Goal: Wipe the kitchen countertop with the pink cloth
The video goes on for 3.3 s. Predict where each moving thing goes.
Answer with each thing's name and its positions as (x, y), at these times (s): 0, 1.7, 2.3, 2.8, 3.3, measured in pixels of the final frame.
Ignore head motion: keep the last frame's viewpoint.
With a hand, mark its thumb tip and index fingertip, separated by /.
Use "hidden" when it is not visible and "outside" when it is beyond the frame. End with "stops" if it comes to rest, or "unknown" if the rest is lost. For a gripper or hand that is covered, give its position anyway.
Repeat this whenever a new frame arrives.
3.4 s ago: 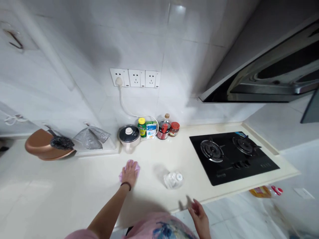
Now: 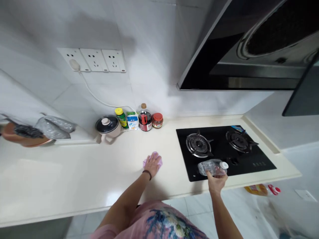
pink cloth: (153, 162) (168, 134) (176, 175) (177, 178) (180, 174)
left hand: (158, 166)/(160, 158) (174, 135)/(173, 130) (181, 182)/(185, 173) (139, 167)/(141, 159) (123, 176)/(123, 168)
right hand: (207, 169)/(221, 170) (230, 223)/(212, 210) (211, 191)/(197, 179) (170, 186)/(170, 175) (177, 179)/(178, 171)

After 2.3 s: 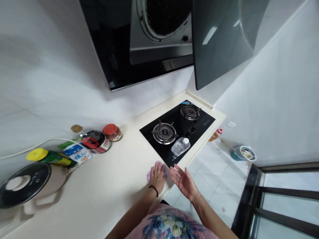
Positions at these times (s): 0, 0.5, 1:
left hand: (163, 175)/(163, 165) (113, 198)/(113, 186) (98, 224)/(94, 213)
right hand: (185, 169)/(173, 165) (156, 187)/(152, 176) (160, 175)/(157, 167)

